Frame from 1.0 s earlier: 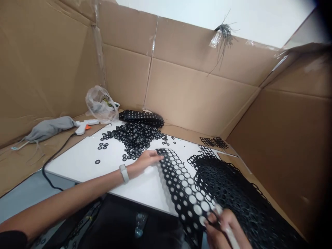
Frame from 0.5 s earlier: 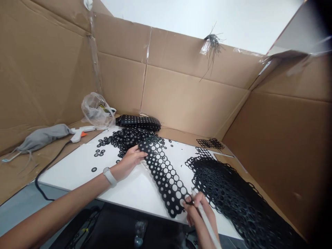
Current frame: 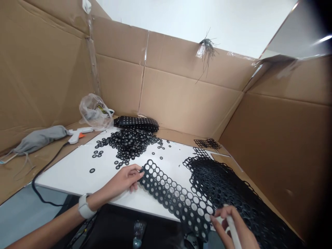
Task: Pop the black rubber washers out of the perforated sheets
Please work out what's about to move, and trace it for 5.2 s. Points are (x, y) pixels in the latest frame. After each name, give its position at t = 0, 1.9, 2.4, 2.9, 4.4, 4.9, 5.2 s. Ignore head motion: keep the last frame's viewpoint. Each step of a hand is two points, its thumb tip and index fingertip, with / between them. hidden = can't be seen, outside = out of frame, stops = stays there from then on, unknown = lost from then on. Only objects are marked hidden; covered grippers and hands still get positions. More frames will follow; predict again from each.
black perforated rubber sheet: (175, 197) (171, 197) (170, 197) (169, 196) (163, 195) stops
white pen-shaped tool: (234, 233) hidden hidden hidden (161, 187) stops
left hand: (145, 172)/(143, 174) (143, 173)/(139, 171) (143, 173)/(139, 171) (142, 173)/(138, 171) (141, 173)/(138, 173) (141, 172)/(138, 177) (135, 166)/(133, 171)

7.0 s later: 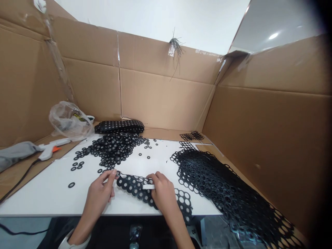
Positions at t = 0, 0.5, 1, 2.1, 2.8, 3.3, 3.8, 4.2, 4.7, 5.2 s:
white pen-shaped tool: (149, 187) (149, 186) (149, 187) (149, 187) (149, 187) (153, 194) (154, 196) stops
black rubber washer: hidden hidden (109, 171) (112, 170) (113, 171) (114, 170) (116, 175) (117, 173) stops
left hand: (117, 170)/(117, 176) (117, 170)/(117, 176) (110, 168)/(111, 176) (112, 169)/(114, 170) (114, 169)/(114, 169) (113, 170)/(111, 172) (112, 175)/(110, 179) (115, 171)/(113, 177) (115, 171)/(114, 175) (117, 171)/(115, 175)

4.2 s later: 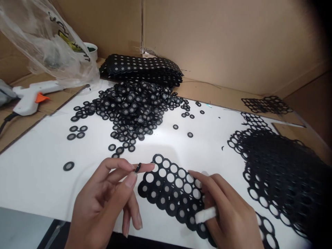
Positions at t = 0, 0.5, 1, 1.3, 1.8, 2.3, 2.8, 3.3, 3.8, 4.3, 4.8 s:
white pen-shaped tool: (206, 214) (207, 215) (207, 215) (207, 214) (207, 215) (207, 215) (206, 214) (206, 214) (206, 213) (206, 214) (199, 201)
black rubber washer: (138, 168) (138, 168) (140, 169) (140, 172) (141, 173) (140, 171) (139, 172) (138, 176) (137, 179) (135, 181) (137, 161)
left hand: (133, 170)/(130, 171) (135, 170)/(133, 169) (138, 172)/(134, 169) (144, 176)/(131, 175) (142, 171)/(129, 177) (143, 173)/(131, 163) (143, 172)/(131, 170) (143, 171)/(129, 175) (144, 174)/(127, 176) (143, 176)/(125, 176) (137, 168)/(136, 153)

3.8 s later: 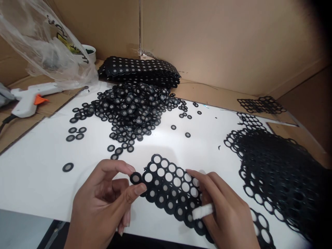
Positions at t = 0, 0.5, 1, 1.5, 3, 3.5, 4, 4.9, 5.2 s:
black perforated rubber sheet: (192, 201) (193, 201) (192, 201) (188, 194) (208, 213) (208, 213) (208, 215) (217, 239) (220, 242)
white pen-shaped tool: (203, 211) (203, 211) (196, 199) (189, 189) hidden hidden hidden (229, 212) (232, 223)
black rubber washer: (136, 178) (134, 180) (136, 161) (139, 165) hidden hidden hidden hidden hidden
left hand: (143, 173)/(126, 176) (142, 175)/(124, 176) (136, 168)/(135, 154) (143, 173)/(139, 145) (140, 165)/(139, 143) (139, 165)/(139, 146) (146, 189)/(142, 164) (162, 203)/(149, 163) (160, 197)/(151, 175)

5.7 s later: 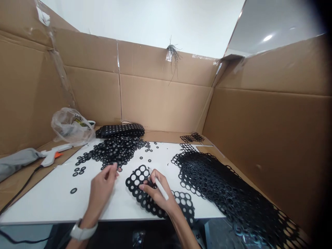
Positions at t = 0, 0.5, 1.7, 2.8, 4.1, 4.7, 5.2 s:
black perforated rubber sheet: (156, 200) (158, 203) (161, 202) (162, 202) (162, 202) (158, 202) (157, 200)
white pen-shaped tool: (160, 185) (160, 191) (161, 191) (164, 194) (167, 185) (165, 188) (164, 187)
left hand: (120, 166)/(122, 170) (137, 197)/(139, 192) (140, 196)/(144, 188) (147, 190)/(147, 186) (143, 188)/(146, 180) (136, 170)/(137, 175) (132, 167)/(133, 160)
right hand: (140, 186)/(153, 183) (141, 194)/(152, 188) (146, 195)/(156, 187) (152, 192)/(159, 189) (152, 189)/(162, 182) (152, 188)/(162, 183) (152, 187)/(161, 183)

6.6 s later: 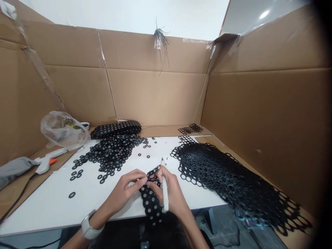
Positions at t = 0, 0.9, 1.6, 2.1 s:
black perforated rubber sheet: (153, 199) (143, 202) (145, 195) (153, 179)
white pen-shaped tool: (165, 188) (158, 189) (156, 183) (169, 186)
left hand: (147, 177)/(150, 183) (135, 185)/(142, 176) (127, 158)/(128, 154) (141, 176)/(147, 174)
right hand: (152, 183)/(162, 182) (143, 186)/(155, 181) (147, 187)/(156, 180) (148, 183)/(164, 181)

